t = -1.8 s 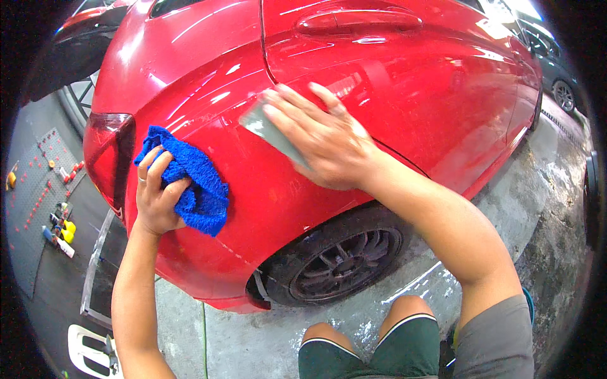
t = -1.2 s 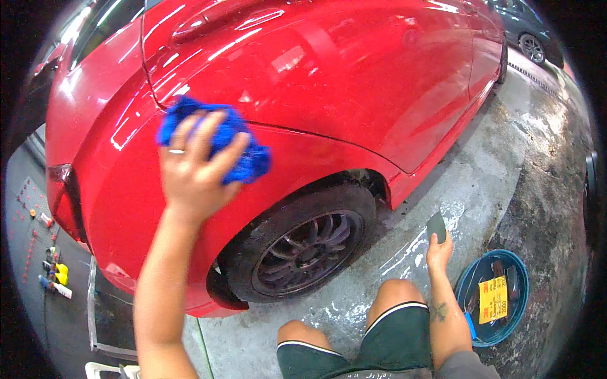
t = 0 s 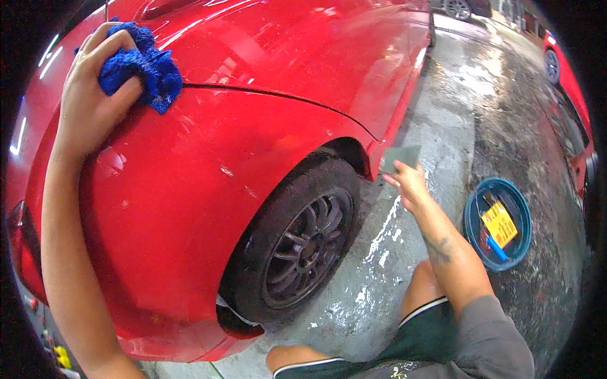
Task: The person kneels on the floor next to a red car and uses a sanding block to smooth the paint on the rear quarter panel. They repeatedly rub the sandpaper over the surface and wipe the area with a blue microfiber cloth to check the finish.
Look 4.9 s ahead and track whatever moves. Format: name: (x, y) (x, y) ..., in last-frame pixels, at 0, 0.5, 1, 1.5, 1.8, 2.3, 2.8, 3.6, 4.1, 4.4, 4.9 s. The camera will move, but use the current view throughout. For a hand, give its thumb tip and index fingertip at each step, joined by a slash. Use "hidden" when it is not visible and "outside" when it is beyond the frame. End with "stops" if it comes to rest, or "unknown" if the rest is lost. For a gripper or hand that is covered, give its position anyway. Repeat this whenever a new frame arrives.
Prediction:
gray sandpaper block: (400, 159) (330, 145) (290, 160) (312, 145) (295, 164) (292, 154) (285, 152) (254, 166) (228, 220) (317, 130) (342, 133)
left hand: (123, 77)/(122, 48) (136, 70)/(133, 44) (126, 76)/(124, 53) (131, 70)/(130, 49) (131, 74)/(129, 52) (139, 72)/(133, 49) (140, 71)/(134, 47) (139, 74)/(135, 47) (143, 74)/(140, 46) (136, 76)/(134, 50) (126, 78)/(128, 52)
right hand: (395, 160)/(397, 154) (324, 144)/(334, 118) (271, 172)/(296, 136) (296, 157)/(320, 132) (287, 176)/(302, 144) (284, 165)/(301, 131) (271, 169)/(286, 133) (245, 178)/(266, 134) (234, 220)/(230, 177) (306, 137)/(326, 109) (323, 137)/(341, 122)

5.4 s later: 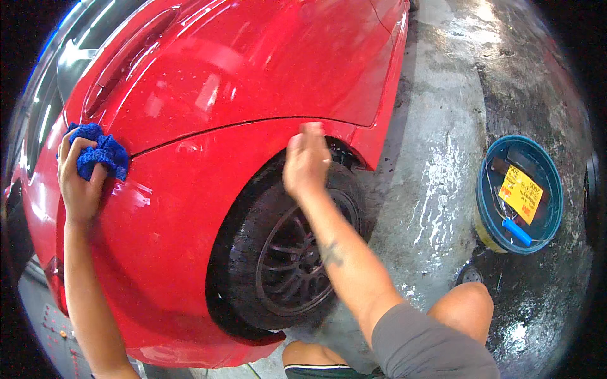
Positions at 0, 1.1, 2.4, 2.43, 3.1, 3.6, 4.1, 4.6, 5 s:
blue microfiber cloth: (101, 153) (204, 99) (210, 101) stops
gray sandpaper block: (304, 135) (256, 161) (314, 137) (319, 135) (348, 132) (331, 134) (354, 124) (295, 143) (312, 133)
left hand: (96, 159)/(88, 144) (207, 124)/(209, 100) (212, 125)/(209, 100) (212, 125)/(209, 101) (211, 124)/(210, 98) (208, 124)/(208, 99) (210, 122)/(210, 98) (213, 122)/(212, 97) (215, 121)/(215, 95)
right hand: (289, 143)/(306, 125) (254, 167)/(275, 137) (315, 133)/(328, 129) (319, 132)/(331, 129) (332, 128)/(343, 129) (325, 131)/(340, 125) (344, 124)/(350, 125) (287, 152)/(308, 129) (298, 137)/(319, 121)

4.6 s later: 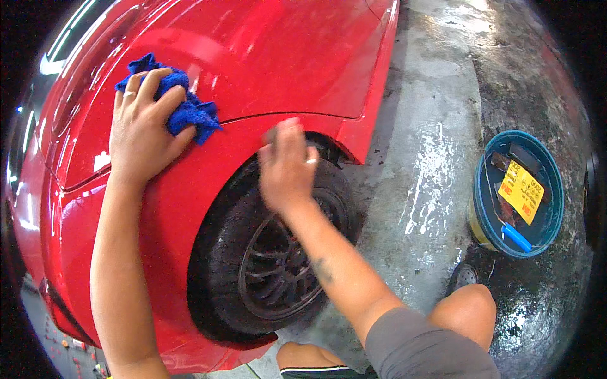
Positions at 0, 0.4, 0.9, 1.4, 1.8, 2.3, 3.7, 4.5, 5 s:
gray sandpaper block: (273, 140) (292, 128) (334, 118) (279, 145) (320, 133) (341, 116) (321, 124) (259, 142) (328, 130)
right hand: (264, 150)/(287, 124) (276, 134)/(300, 115) (325, 117)/(331, 115) (269, 156)/(290, 130) (305, 133)/(319, 126) (330, 116)/(333, 120) (308, 127)/(328, 117) (250, 152)/(270, 124) (307, 131)/(319, 124)

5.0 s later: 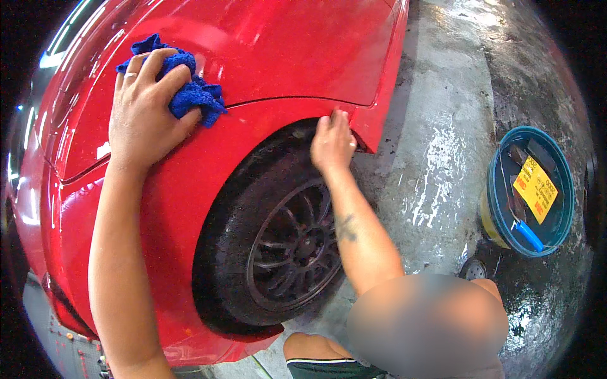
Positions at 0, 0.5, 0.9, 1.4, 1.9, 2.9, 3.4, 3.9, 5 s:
blue microfiber cloth: (181, 81) (174, 87) (175, 87) (177, 84) (175, 83) (177, 83) (173, 86) (169, 79) (79, 151)
gray sandpaper block: (334, 117) (264, 138) (299, 117) (350, 98) (338, 110) (336, 103) (232, 153) (205, 202) (200, 231)
left hand: (177, 111)/(177, 82) (174, 113)/(172, 86) (175, 112)/(174, 84) (177, 111)/(174, 84) (179, 109)/(175, 82) (184, 110)/(180, 81) (178, 110)/(179, 82) (170, 108)/(188, 81) (87, 173)/(86, 143)
right hand: (313, 118)/(325, 110) (267, 142)/(287, 116) (299, 120)/(314, 111) (342, 99)/(338, 103) (330, 109)/(337, 106) (327, 104)/(338, 99) (235, 165)/(251, 126) (224, 197)/(222, 159) (217, 227)/(206, 190)

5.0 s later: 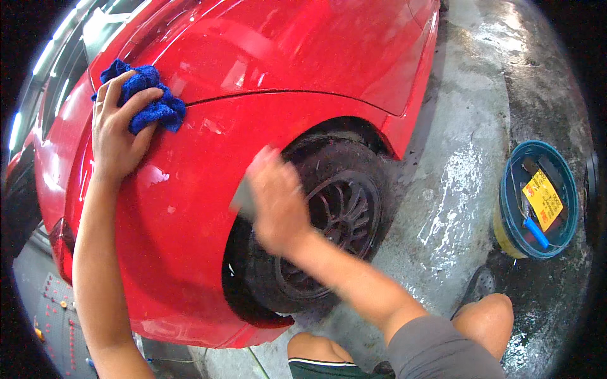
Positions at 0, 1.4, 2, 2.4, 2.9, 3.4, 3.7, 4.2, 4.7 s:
gray sandpaper block: (247, 197) (311, 125) (234, 186) (217, 212) (221, 208) (272, 140) (238, 140) (252, 132) (246, 133)
right hand: (264, 197)/(261, 160) (294, 141)/(311, 114) (247, 185)/(251, 146) (228, 209)/(226, 165) (229, 214)/(217, 172) (275, 150)/(283, 112) (249, 149)/(265, 108) (257, 145)/(270, 105) (252, 145)/(271, 104)

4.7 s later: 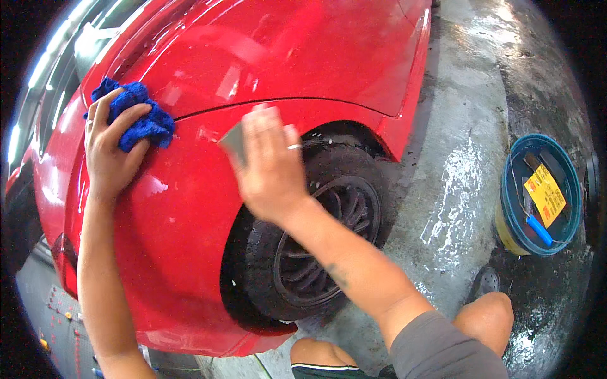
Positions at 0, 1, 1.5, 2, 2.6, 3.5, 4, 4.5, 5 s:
blue microfiber cloth: (134, 115) (134, 114) (140, 110) (138, 111) (135, 113) (136, 112) (145, 107) (139, 111) (135, 112)
gray sandpaper block: (237, 143) (273, 137) (226, 217) (309, 120) (255, 167) (219, 201) (201, 265) (243, 145) (223, 171)
left hand: (136, 139)/(142, 106) (136, 139)/(142, 105) (140, 136)/(145, 103) (143, 130)/(147, 99) (153, 132)/(144, 101) (160, 133)/(145, 103) (155, 129)/(148, 101) stops
right hand: (244, 155)/(261, 112) (274, 146)/(285, 112) (240, 219)/(236, 180) (301, 136)/(312, 105) (249, 189)/(258, 152) (225, 207)/(227, 166) (210, 261)/(193, 223) (245, 165)/(245, 122) (222, 201)/(220, 153)

